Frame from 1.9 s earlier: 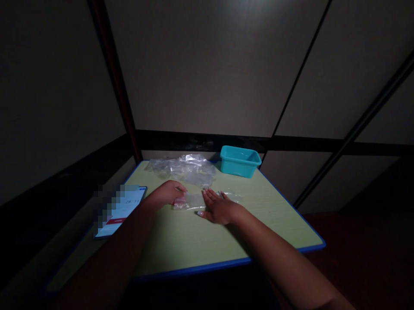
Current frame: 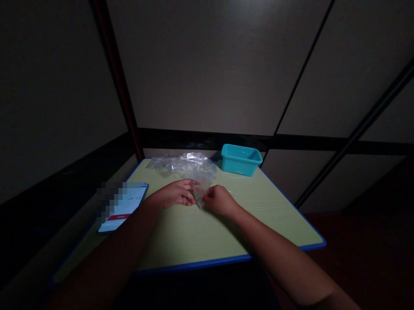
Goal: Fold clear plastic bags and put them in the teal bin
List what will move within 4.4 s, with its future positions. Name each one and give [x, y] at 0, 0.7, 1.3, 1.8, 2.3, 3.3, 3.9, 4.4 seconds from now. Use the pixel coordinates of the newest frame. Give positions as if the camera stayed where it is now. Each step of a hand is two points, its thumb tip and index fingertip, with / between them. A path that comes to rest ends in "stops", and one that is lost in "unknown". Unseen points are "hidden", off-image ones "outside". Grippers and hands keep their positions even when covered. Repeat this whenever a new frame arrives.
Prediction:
clear plastic bag: [202, 194] [209, 194] [212, 195] [213, 196] [211, 194] stops
left hand: [194, 197]/[199, 186] [201, 194]/[201, 193] [203, 197]/[204, 191] [208, 199]/[209, 189] [210, 203]/[209, 189] [202, 197]/[203, 190] [207, 201]/[204, 192] [205, 201]/[205, 189]
right hand: [204, 199]/[206, 204] [212, 177]/[217, 187] [220, 185]/[221, 188] [221, 187]/[219, 189] [217, 181]/[216, 184] [213, 182]/[212, 184] stops

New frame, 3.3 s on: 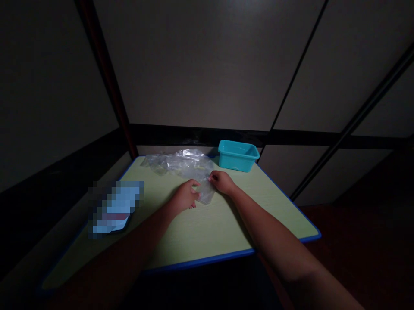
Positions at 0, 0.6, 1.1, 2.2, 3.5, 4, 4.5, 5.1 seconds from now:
left hand: [199, 194]/[200, 188] [205, 198]/[201, 189] [202, 198]/[202, 186] [205, 199]/[206, 191] [197, 196]/[210, 195] [217, 222]/[211, 203] [216, 212]/[209, 197] [220, 211]/[204, 200]
right hand: [210, 179]/[209, 181] [210, 181]/[211, 183] [209, 179]/[212, 182] [212, 179]/[214, 180] [207, 185]/[205, 174] [207, 182]/[208, 172] [210, 182]/[213, 171] [210, 181]/[213, 171]

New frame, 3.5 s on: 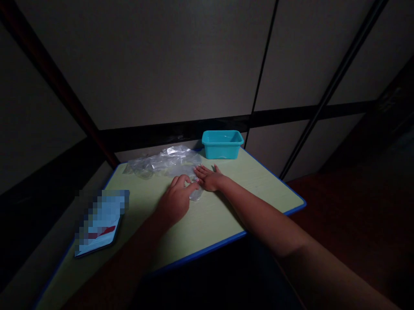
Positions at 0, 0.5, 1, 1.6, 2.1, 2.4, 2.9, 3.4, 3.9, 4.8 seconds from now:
left hand: [185, 193]/[199, 189] [210, 214]/[202, 196] [207, 204]/[199, 191] [211, 203]/[194, 195] [211, 206]/[200, 200] [196, 197]/[200, 183] [192, 205]/[198, 191] [188, 194]/[190, 184] [193, 199]/[199, 193] [193, 187]/[184, 185]
right hand: [196, 180]/[193, 169] [196, 177]/[195, 167] [199, 176]/[200, 165] [199, 175]/[201, 165] [199, 175]/[202, 165] [199, 175]/[201, 165] [204, 173]/[205, 163] [191, 181]/[188, 172] [196, 181]/[193, 174] [228, 147]/[232, 138]

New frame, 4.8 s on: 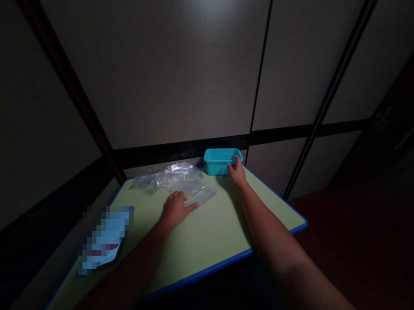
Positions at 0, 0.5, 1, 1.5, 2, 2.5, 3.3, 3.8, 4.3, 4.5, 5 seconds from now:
clear plastic bag: [200, 198] [199, 199] [200, 199] [198, 194] [194, 186] [196, 193] [195, 213] [200, 213] [203, 213] [202, 213] [202, 208]
left hand: [195, 203]/[186, 201] [197, 208]/[187, 203] [193, 200]/[190, 195] [186, 188]/[191, 193] [177, 182]/[194, 183] [194, 194]/[209, 196] [199, 205]/[203, 195] [206, 208]/[211, 207] [204, 205]/[212, 208] [203, 204]/[210, 205] [201, 206]/[208, 206]
right hand: [229, 164]/[232, 156] [214, 169]/[216, 160] [205, 181]/[206, 172] [206, 176]/[208, 181] [201, 173]/[203, 190] [199, 182]/[204, 192] [193, 192]/[202, 198] [195, 188]/[203, 194] [194, 188]/[204, 194] [195, 188]/[202, 193] [199, 181]/[201, 186]

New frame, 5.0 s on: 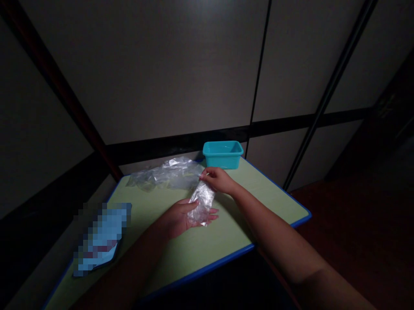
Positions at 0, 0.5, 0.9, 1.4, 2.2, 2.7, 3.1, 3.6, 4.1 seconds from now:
clear plastic bag: [202, 203] [199, 203] [218, 173] [249, 183] [272, 175] [260, 165] [213, 174] [216, 177] [209, 211]
teal plastic bin: [223, 154] [223, 154] [223, 154] [223, 152] [217, 179] [212, 207] stops
left hand: [201, 201]/[209, 201] [197, 201]/[201, 206] [191, 187]/[194, 192] [209, 148]/[205, 154] [193, 181]/[186, 168] [185, 226]/[182, 217] [196, 182]/[185, 160] [213, 180]/[217, 181] [208, 205]/[204, 210]
right hand: [198, 175]/[200, 180] [208, 178]/[198, 188] [236, 163]/[219, 164] [267, 171]/[253, 174] [294, 171]/[284, 169] [286, 159]/[267, 157] [244, 162]/[218, 162] [238, 170]/[217, 160] [258, 172]/[251, 161]

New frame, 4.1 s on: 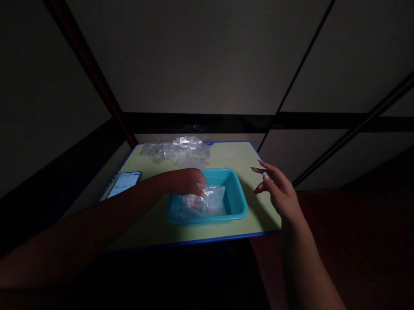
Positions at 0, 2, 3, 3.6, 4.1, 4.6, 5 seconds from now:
clear plastic bag: [204, 201] [200, 211] [201, 209] [201, 211] [203, 210] [199, 210] [197, 212]
right hand: [263, 176]/[259, 162] [207, 212]/[206, 217] [214, 213]/[207, 220] [220, 207]/[208, 218] [219, 198]/[205, 206] [204, 209]/[202, 198] [196, 217]/[201, 206]

